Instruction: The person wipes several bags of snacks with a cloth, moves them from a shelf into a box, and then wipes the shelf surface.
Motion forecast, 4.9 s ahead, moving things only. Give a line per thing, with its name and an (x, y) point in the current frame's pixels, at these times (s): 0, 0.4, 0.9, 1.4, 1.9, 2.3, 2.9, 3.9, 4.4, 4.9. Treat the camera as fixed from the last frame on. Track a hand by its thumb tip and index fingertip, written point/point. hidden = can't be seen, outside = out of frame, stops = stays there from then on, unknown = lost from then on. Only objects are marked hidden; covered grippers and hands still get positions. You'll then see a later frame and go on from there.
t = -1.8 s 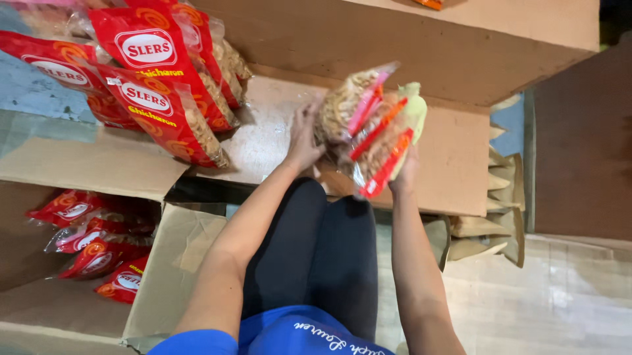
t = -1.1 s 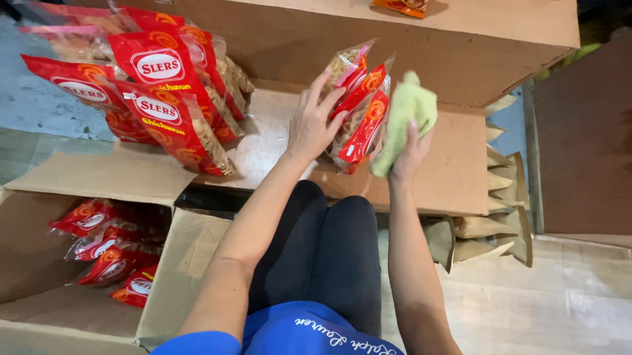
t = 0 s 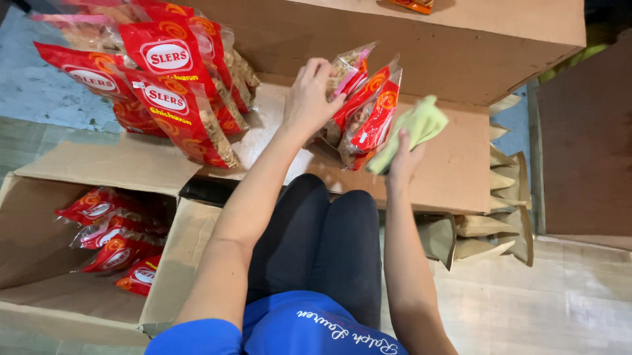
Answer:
light green cloth: (413, 130) (394, 141) (389, 132) (377, 140) (360, 101) (370, 162) (369, 154) (354, 70) (355, 105) (392, 162)
bunch of red chicharon bags, one pink-topped: (361, 108) (363, 102) (366, 90) (364, 89) (367, 66) (351, 88) (350, 86) (338, 120) (344, 122) (367, 117)
left hand: (345, 103)/(335, 86) (336, 82)/(332, 91) (375, 113)/(359, 76) (359, 111)/(348, 106) (354, 77)/(350, 72) (337, 68)/(335, 48) (358, 65)/(350, 54) (332, 151)/(328, 159) (341, 160)/(339, 166) (360, 138)/(355, 132)
right hand: (405, 134)/(410, 130) (377, 149)/(399, 141) (379, 138)/(397, 127) (374, 138)/(387, 127) (344, 134)/(353, 125) (372, 158)/(380, 157) (368, 153)/(368, 143) (359, 92)/(360, 89) (337, 108)/(341, 103) (387, 136)/(401, 121)

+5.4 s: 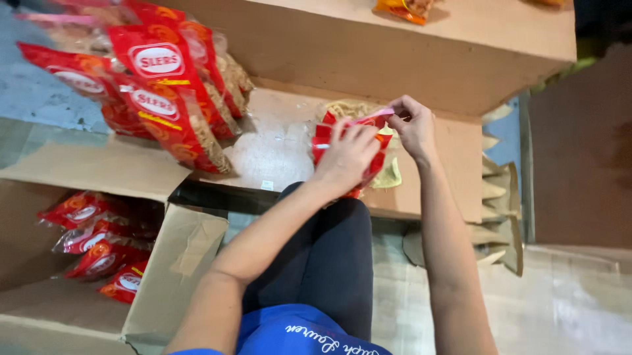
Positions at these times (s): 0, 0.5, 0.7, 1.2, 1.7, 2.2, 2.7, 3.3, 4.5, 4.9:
light green cloth: (387, 172) (387, 172) (387, 172) (387, 172) (387, 172) (387, 172) (387, 172) (382, 156) (340, 141) (482, 218)
bunch of red chicharon bags, one pink-topped: (351, 143) (352, 141) (350, 143) (348, 129) (269, 98) (263, 92) (259, 85) (261, 88) stops
left hand: (374, 155)/(376, 151) (371, 153)/(342, 126) (365, 192)/(311, 158) (354, 162)/(310, 118) (282, 129)/(220, 91) (280, 155)/(220, 130) (276, 141)/(222, 109) (273, 144)/(221, 128) (294, 196)/(281, 156) (292, 192)/(280, 167)
right hand: (382, 119)/(386, 109) (376, 143)/(376, 105) (373, 134)/(377, 108) (373, 101)/(375, 90) (299, 58)/(287, 38) (315, 127)/(314, 126) (290, 90)/(288, 100) (358, 148)/(371, 132) (335, 170)/(322, 149) (462, 217)/(477, 209)

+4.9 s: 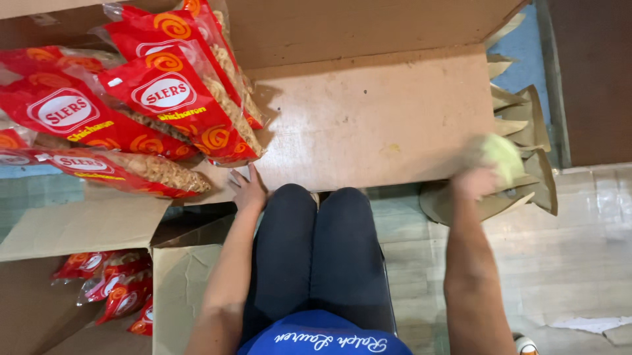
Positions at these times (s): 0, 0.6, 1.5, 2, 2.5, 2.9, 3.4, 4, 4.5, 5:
light green cloth: (497, 160) (302, 104) (389, 161) (423, 179) (247, 206) (173, 257) (142, 277) (150, 272) (145, 277) (154, 283)
bunch of red chicharon bags: (109, 283) (109, 283) (109, 283) (109, 283) (109, 283) (109, 283) (99, 285) (118, 274) (73, 296) (63, 304)
left hand: (274, 195)/(254, 172) (335, 184)/(303, 147) (331, 185)/(298, 145) (352, 198)/(345, 185) (247, 216)/(235, 204) (117, 266)/(123, 260) (72, 320)/(70, 315) (96, 290)/(106, 289) (44, 336)/(42, 322) (40, 345)/(39, 340)
right hand: (469, 172)/(486, 157) (311, 118)/(291, 114) (390, 194)/(376, 177) (431, 216)/(447, 179) (252, 232)/(260, 202) (173, 279)/(159, 249) (145, 295)/(112, 279) (152, 291)/(119, 277) (146, 295)/(112, 281) (149, 301)/(137, 272)

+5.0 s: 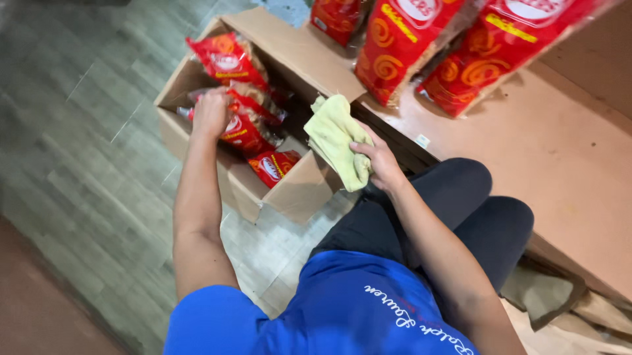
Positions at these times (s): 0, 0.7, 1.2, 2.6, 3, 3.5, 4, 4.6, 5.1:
light green cloth: (338, 140) (357, 149) (357, 153) (571, 249) outside outside (525, 115) outside (528, 134)
bunch of red chicharon bags: (237, 97) (244, 104) (237, 99) (532, 133) outside (565, 154) (569, 177) (534, 175) (560, 162)
left hand: (237, 110)/(239, 105) (261, 112)/(253, 112) (218, 86)/(229, 90) outside outside (577, 78)/(563, 89) (558, 158)/(551, 132) (517, 117)/(511, 126) (518, 112)/(511, 119)
right hand: (346, 148)/(350, 121) (368, 158)/(374, 136) (369, 160)/(375, 138) (551, 260)/(548, 242) outside outside (505, 145)/(527, 121) outside (499, 174)/(498, 140)

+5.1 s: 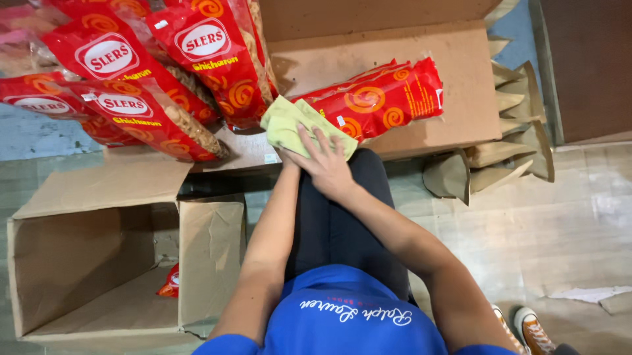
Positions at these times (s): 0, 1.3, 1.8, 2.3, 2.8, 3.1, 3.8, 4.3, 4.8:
light green cloth: (301, 128) (291, 123) (361, 79) (365, 62) (419, 84) (487, 88) (400, 85) (449, 103) (430, 152)
bunch of red chicharon bags: (367, 104) (366, 104) (353, 117) (357, 123) (352, 120) (361, 118) (354, 123) (361, 118) (362, 120)
left hand: (285, 117)/(290, 121) (282, 117)/(290, 113) (286, 119)/(292, 119) (295, 117)/(297, 114) (292, 118)/(293, 116) (295, 119)/(299, 119) (291, 121)/(293, 120) (293, 115)/(290, 112) (301, 117)/(302, 119)
right hand: (315, 165)/(286, 150) (303, 155)/(281, 144) (354, 99)/(344, 90) (387, 98)/(392, 75) (422, 111)/(403, 88) (486, 96)/(472, 77) (376, 93)/(376, 86) (448, 107)/(453, 87) (434, 130)/(426, 106)

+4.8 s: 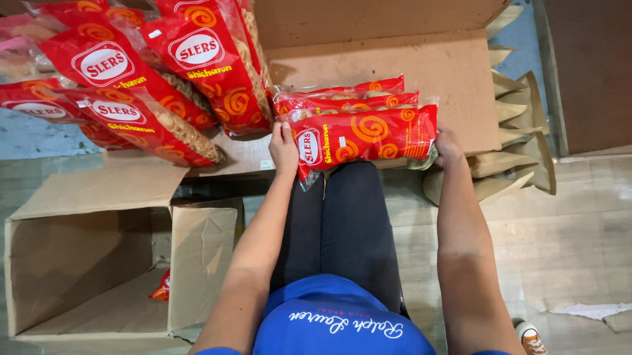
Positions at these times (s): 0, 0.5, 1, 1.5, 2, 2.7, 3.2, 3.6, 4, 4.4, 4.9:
light green cloth: (425, 160) (424, 162) (420, 164) (422, 154) (476, 96) (378, 104) (357, 49) (334, 79) (409, 78) (333, 41) (413, 70)
bunch of red chicharon bags: (355, 126) (357, 127) (357, 126) (366, 96) (358, 108) (351, 116) (350, 110) (352, 107) (352, 107) stops
left hand: (292, 123)/(294, 124) (293, 124)/(294, 125) (292, 117)/(294, 114) (303, 87)/(308, 88) (302, 84)/(285, 91) (298, 100)/(291, 99) (288, 100)/(289, 99) (282, 101)/(284, 101) (286, 101)/(288, 103) (287, 95)/(289, 101) (284, 100)/(287, 106)
right hand: (430, 137)/(422, 113) (426, 143)/(418, 118) (429, 136)/(416, 125) (426, 128)/(431, 108) (467, 115)/(507, 87) (384, 127)/(366, 108) (368, 77)/(358, 61) (333, 121)/(321, 83) (434, 100)/(407, 84) (353, 82)/(342, 68) (434, 101)/(400, 80)

